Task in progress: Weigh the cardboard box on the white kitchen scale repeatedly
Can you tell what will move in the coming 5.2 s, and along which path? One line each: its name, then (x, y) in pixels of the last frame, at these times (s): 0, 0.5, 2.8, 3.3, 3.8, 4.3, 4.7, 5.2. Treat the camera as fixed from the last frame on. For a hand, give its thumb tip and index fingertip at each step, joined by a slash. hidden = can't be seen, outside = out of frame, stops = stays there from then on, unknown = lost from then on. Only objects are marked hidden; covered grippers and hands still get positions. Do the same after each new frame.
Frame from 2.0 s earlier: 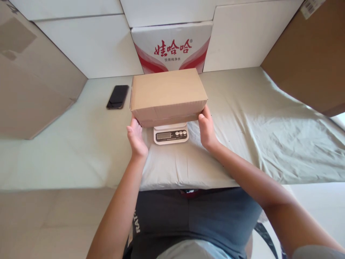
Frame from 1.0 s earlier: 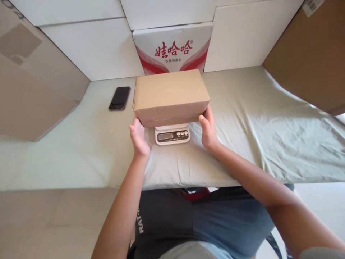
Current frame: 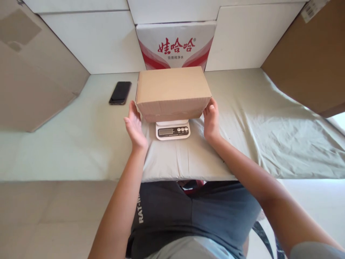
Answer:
small brown cardboard box: (173, 94) (173, 94) (173, 94) (168, 77) (169, 62) (173, 85) (172, 92) (173, 95)
left hand: (116, 119)/(132, 100) (118, 118)/(134, 100) (124, 83)/(136, 78) (137, 80)/(148, 81) (134, 76)/(145, 75) (133, 116)/(144, 101) stops
right hand: (210, 105)/(206, 94) (208, 105)/(202, 97) (200, 80)/(195, 77) unknown

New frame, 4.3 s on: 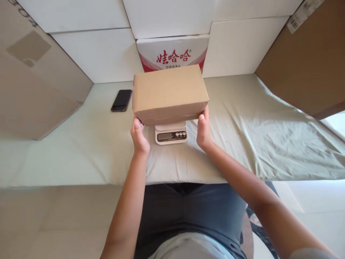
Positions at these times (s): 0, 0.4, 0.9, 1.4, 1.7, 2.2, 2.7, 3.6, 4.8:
small brown cardboard box: (170, 95) (170, 100) (171, 102) (170, 102) (170, 102) (170, 102) (170, 102) (170, 102) (166, 76)
left hand: (134, 123)/(145, 109) (134, 121)/(145, 110) (135, 121)/(145, 111) (121, 123)/(126, 108) (117, 123)/(125, 109) (128, 119)/(133, 107) (128, 121)/(136, 107) (127, 121)/(138, 107) (124, 86)/(141, 80)
right hand: (201, 116)/(197, 98) (199, 115)/(195, 100) (200, 116)/(195, 102) (207, 112)/(205, 99) (212, 109)/(208, 100) (212, 108)/(204, 101) (212, 107)/(203, 101) (209, 107)/(199, 101) (191, 86)/(188, 74)

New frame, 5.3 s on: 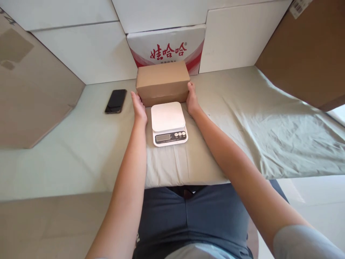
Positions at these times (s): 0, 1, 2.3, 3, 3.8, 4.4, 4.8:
small brown cardboard box: (163, 83) (163, 84) (168, 98) stops
left hand: (125, 92)/(144, 87) (127, 94)/(138, 89) (125, 126)/(140, 113) (128, 125)/(140, 112) (114, 121)/(130, 107) (121, 118)/(130, 106) (124, 116)/(127, 106)

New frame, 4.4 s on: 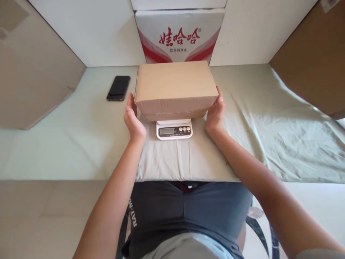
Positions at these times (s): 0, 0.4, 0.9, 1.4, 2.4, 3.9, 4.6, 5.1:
small brown cardboard box: (176, 91) (176, 91) (176, 91) (176, 91) (179, 85) hidden (182, 82) (179, 90)
left hand: (125, 106)/(135, 95) (128, 104)/(131, 94) (132, 105)/(133, 95) (132, 104)/(136, 98) (131, 102)/(146, 91) unknown
right hand: (221, 99)/(215, 85) (219, 100)/(215, 86) (219, 99)/(212, 87) (221, 98)/(213, 86) (215, 99)/(204, 87) unknown

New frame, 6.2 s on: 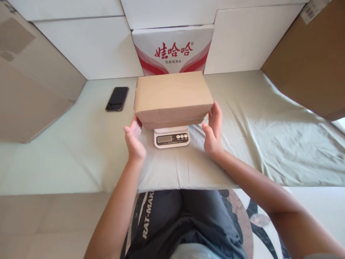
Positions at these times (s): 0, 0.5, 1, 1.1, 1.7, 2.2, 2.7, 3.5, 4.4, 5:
small brown cardboard box: (173, 100) (173, 100) (173, 100) (173, 100) (173, 100) (173, 100) (173, 100) (173, 100) (160, 75) (167, 83)
left hand: (120, 126)/(141, 111) (114, 128)/(133, 109) (113, 128)/(135, 109) (114, 127)/(136, 109) (116, 125)/(138, 111) (120, 126)/(138, 110) (126, 123)/(140, 109) (130, 124)/(142, 108) (124, 84)/(139, 80) (126, 90)/(147, 89)
right hand: (203, 123)/(211, 100) (182, 150)/(174, 142) (178, 149)/(174, 143) (176, 152)/(175, 143) (181, 155)/(177, 142) (218, 116)/(212, 107) (215, 114)/(209, 103) (210, 114)/(204, 104) (185, 84)/(187, 76) (191, 84)/(191, 87)

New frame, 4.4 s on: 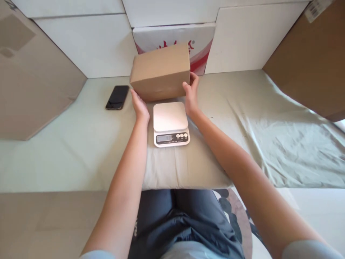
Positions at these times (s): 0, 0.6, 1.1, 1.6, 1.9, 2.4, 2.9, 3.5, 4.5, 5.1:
small brown cardboard box: (161, 73) (168, 81) (168, 81) (168, 81) (168, 81) (172, 82) (173, 100) stops
left hand: (124, 82)/(140, 78) (127, 88)/(148, 87) (131, 87)/(146, 85) (135, 87)/(147, 85) (135, 89)/(146, 86) (124, 108)/(142, 96) (131, 124)/(145, 110) (126, 124)/(140, 109) (120, 124)/(138, 107) (124, 123)/(142, 110)
right hand: (186, 81)/(188, 74) (193, 82)/(193, 86) (191, 85)/(190, 82) (186, 86)/(187, 81) (186, 87)/(185, 82) (196, 103)/(199, 83) (197, 120)/(199, 99) (205, 117)/(211, 94) (213, 110)/(213, 94) (204, 118)/(206, 97)

